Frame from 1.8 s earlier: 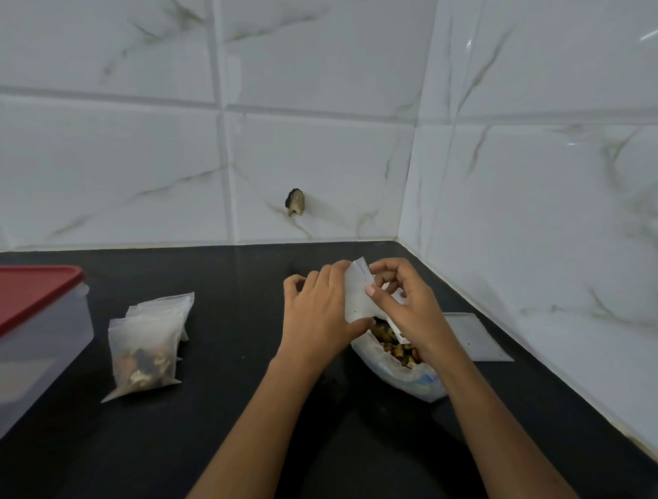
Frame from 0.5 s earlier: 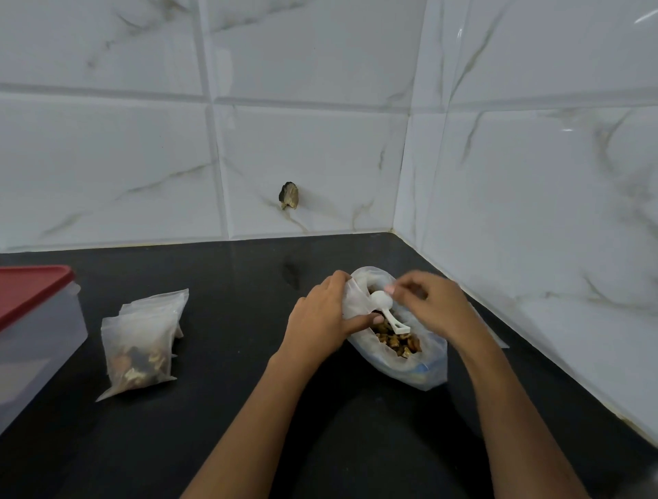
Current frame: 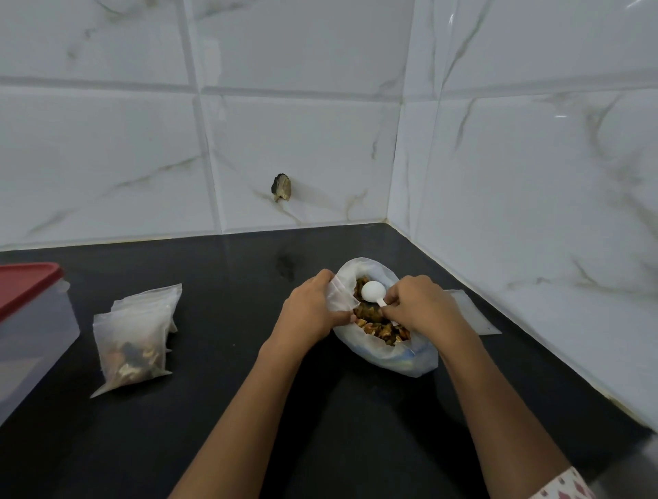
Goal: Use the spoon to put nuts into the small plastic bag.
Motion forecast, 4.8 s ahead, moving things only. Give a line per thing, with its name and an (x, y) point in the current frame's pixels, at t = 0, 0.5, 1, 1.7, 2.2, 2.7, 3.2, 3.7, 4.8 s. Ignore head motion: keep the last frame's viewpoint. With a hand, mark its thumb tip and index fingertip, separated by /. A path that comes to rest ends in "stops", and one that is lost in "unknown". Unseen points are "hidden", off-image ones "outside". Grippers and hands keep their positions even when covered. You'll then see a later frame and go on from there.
white plastic spoon: (380, 300) (388, 297) (373, 309) (388, 309) (409, 292) (373, 290) (352, 291) (403, 300) (389, 320)
small clear zip bag: (340, 295) (336, 299) (333, 308) (334, 302) (339, 298) (339, 300) (336, 300) (341, 303) (338, 312)
left hand: (357, 310)/(340, 281) (357, 315)/(341, 285) (358, 316)/(343, 291) (364, 304)/(347, 278) (371, 307)/(351, 273) (373, 314)/(354, 275) (366, 303)/(346, 272) (367, 317)/(343, 278) (365, 318)/(341, 286)
right hand: (380, 306)/(384, 305) (402, 289)/(391, 285) (387, 318)/(374, 297) (412, 312)/(394, 309) (436, 300)/(414, 296) (395, 288)/(376, 287) (383, 286)/(362, 282) (423, 287)/(405, 274) (407, 309)/(391, 306)

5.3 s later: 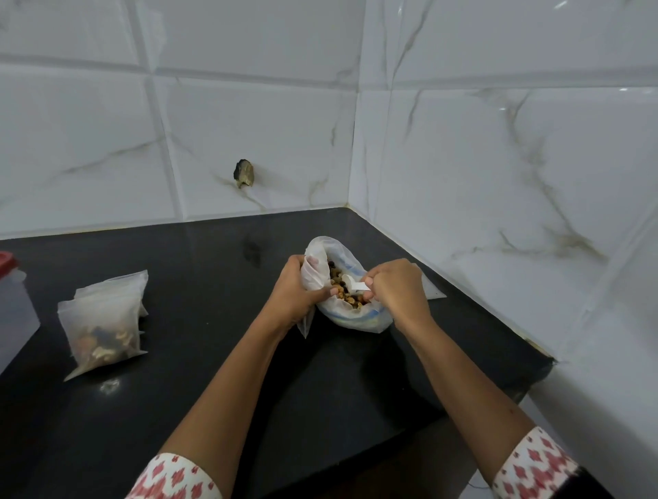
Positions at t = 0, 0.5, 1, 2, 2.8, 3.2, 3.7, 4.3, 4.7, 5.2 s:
white plastic spoon: (357, 286) (348, 283) (354, 283) (355, 243) (314, 267) (346, 253) (338, 285) (349, 285) (340, 284) (352, 285)
small clear zip bag: (311, 286) (307, 283) (309, 282) (308, 275) (301, 275) (303, 274) (298, 284) (303, 282) stops
left hand: (336, 287)/(316, 259) (331, 286)/(311, 256) (333, 286)/(314, 258) (338, 279)/(310, 247) (331, 274)/(310, 249) (332, 276)/(309, 248) (320, 292)/(296, 258) (330, 285)/(306, 256) stops
right hand: (373, 282)/(367, 286) (365, 277)/(349, 278) (369, 278)/(360, 281) (374, 247)/(363, 245) (339, 265)/(326, 273) (366, 250)/(353, 243) (349, 284)/(340, 277) (365, 281)/(356, 288) (356, 277)/(343, 283) (365, 286)/(352, 288)

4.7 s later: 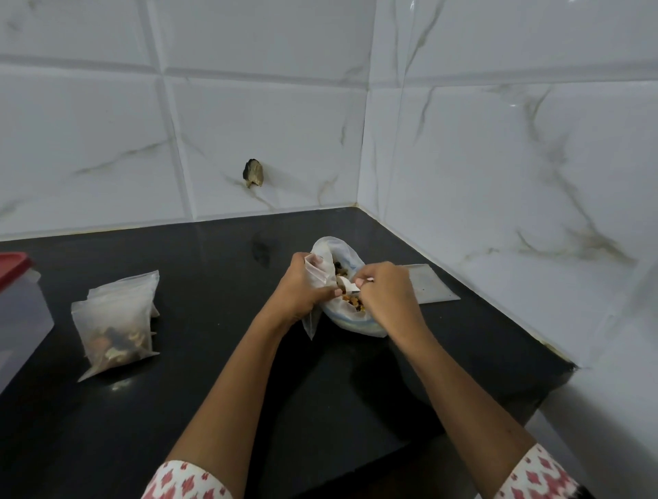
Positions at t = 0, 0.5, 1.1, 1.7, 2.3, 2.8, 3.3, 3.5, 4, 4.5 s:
white plastic spoon: (352, 285) (364, 286) (369, 250) (327, 258) (346, 269) (364, 278) (369, 280) (371, 281) stops
small clear zip bag: (317, 285) (316, 284) (316, 276) (311, 276) (311, 276) (338, 280) (311, 263) (281, 267) (275, 271) (275, 269)
left hand: (339, 289)/(321, 258) (341, 288)/(322, 256) (346, 279)/(323, 253) (341, 274)/(318, 252) (334, 277)/(309, 253) (361, 280)/(339, 260) (341, 258)/(311, 244) (308, 256)/(271, 237) (265, 250)/(272, 255) (269, 248)/(271, 246)
right hand: (368, 279)/(354, 284) (377, 287)/(364, 290) (390, 255)/(374, 253) (357, 259)/(338, 252) (361, 271)/(347, 260) (375, 286)/(368, 287) (317, 246)/(318, 248) (292, 242)/(286, 242) (294, 241)/(299, 221) (290, 244)/(293, 226)

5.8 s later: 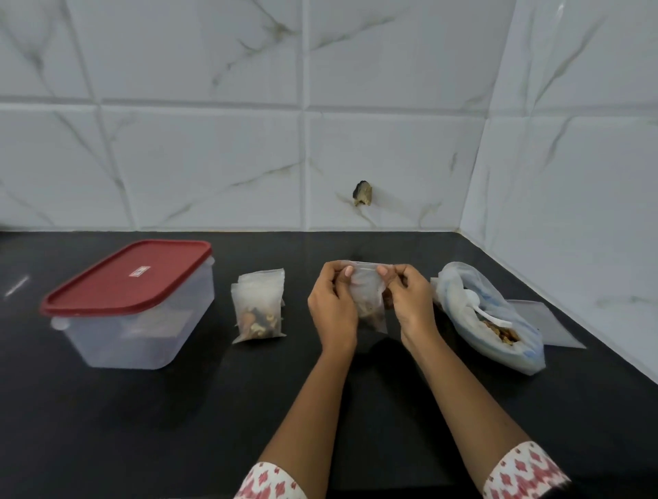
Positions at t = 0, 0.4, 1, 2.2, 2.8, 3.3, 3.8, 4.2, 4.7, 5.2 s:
small clear zip bag: (367, 295) (299, 314) (265, 318) (251, 321) stops
small clear zip bag: (545, 323) (545, 323) (545, 323) (545, 323) (546, 323) (545, 316) (547, 279) (458, 264) (433, 290) (438, 286)
left hand: (344, 266)/(354, 269) (270, 284)/(269, 286) (240, 287)/(238, 290) (401, 274)/(381, 243) (539, 295)/(526, 280) (547, 327)/(523, 309) (527, 272)/(509, 249) (434, 252)/(436, 242) (427, 272)/(429, 249) (469, 297)/(446, 268)
right hand: (381, 263)/(382, 272) (315, 294)/(313, 303) (281, 294)/(279, 299) (444, 267)/(448, 244) (560, 303)/(545, 279) (559, 322)/(550, 307) (570, 284)/(564, 264) (470, 251)/(473, 233) (448, 265)/(445, 253) (439, 264)/(443, 235)

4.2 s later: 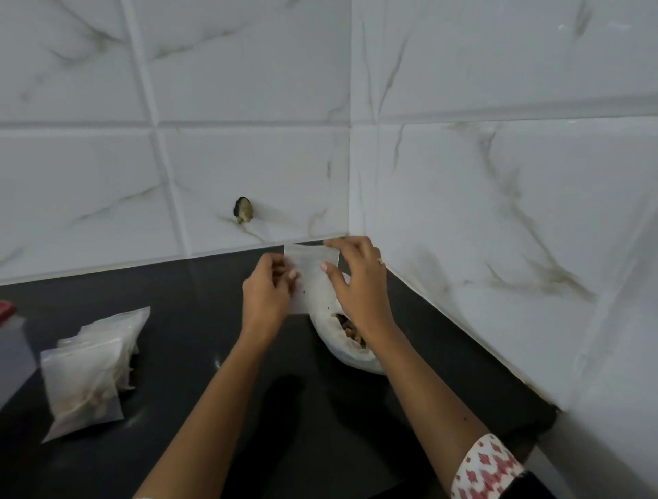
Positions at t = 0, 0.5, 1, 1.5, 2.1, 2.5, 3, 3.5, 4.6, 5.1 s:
white plastic spoon: (347, 315) (347, 315) (347, 315) (347, 315) (339, 303) (366, 303) (356, 327) (349, 329) (372, 302) (336, 314)
small clear zip bag: (311, 278) (291, 307) (289, 304) (307, 306) (303, 322) (307, 330) (309, 333) (308, 337) (307, 322) (305, 324)
left hand: (290, 268)/(290, 257) (289, 289)/(290, 265) (323, 309)/(307, 281) (334, 308)/(317, 283) (327, 320)/(307, 298) (333, 327)/(313, 308) (335, 331)/(314, 307) (333, 316)/(321, 306) (336, 332)/(318, 291) (336, 335)/(317, 292)
right hand: (322, 262)/(324, 243) (306, 279)/(302, 267) (293, 280)/(296, 249) (359, 304)/(355, 309) (352, 297)/(354, 301) (373, 290)/(363, 289) (366, 321)/(361, 314) (367, 322)/(359, 329) (395, 304)/(381, 302) (356, 311)/(341, 313)

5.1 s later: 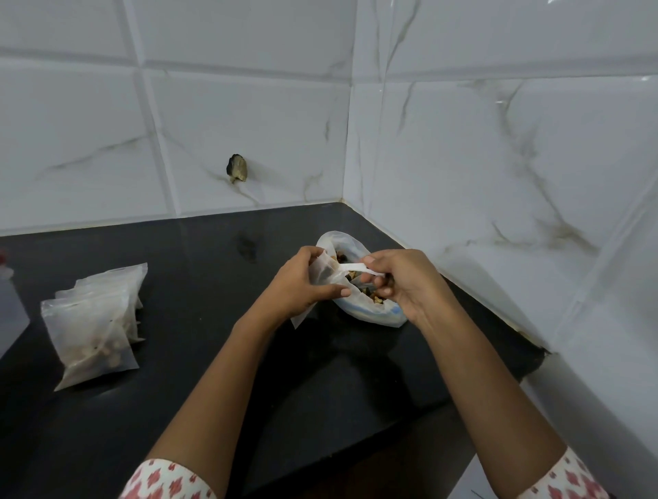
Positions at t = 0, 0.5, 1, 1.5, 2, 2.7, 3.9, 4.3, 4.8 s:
white plastic spoon: (352, 268) (337, 271) (375, 264) (358, 283) (372, 285) (366, 255) (366, 246) (351, 263) (356, 269)
small clear zip bag: (321, 277) (321, 279) (321, 281) (320, 290) (325, 284) (324, 280) (317, 278) (310, 287) (317, 282)
left hand: (349, 289)/(327, 249) (343, 284)/(328, 255) (345, 282)/(323, 252) (337, 296)/(320, 266) (342, 289)/(329, 257) (351, 285)/(333, 257) (343, 273)/(323, 250) (329, 283)/(308, 256) (335, 278)/(316, 258)
right hand: (369, 266)/(357, 267) (355, 263)/(338, 265) (396, 252)/(383, 249) (372, 273)/(359, 272) (390, 288)/(379, 285) (391, 258)/(376, 255) (387, 240)/(373, 237) (367, 262)/(356, 254) (372, 267)/(361, 265)

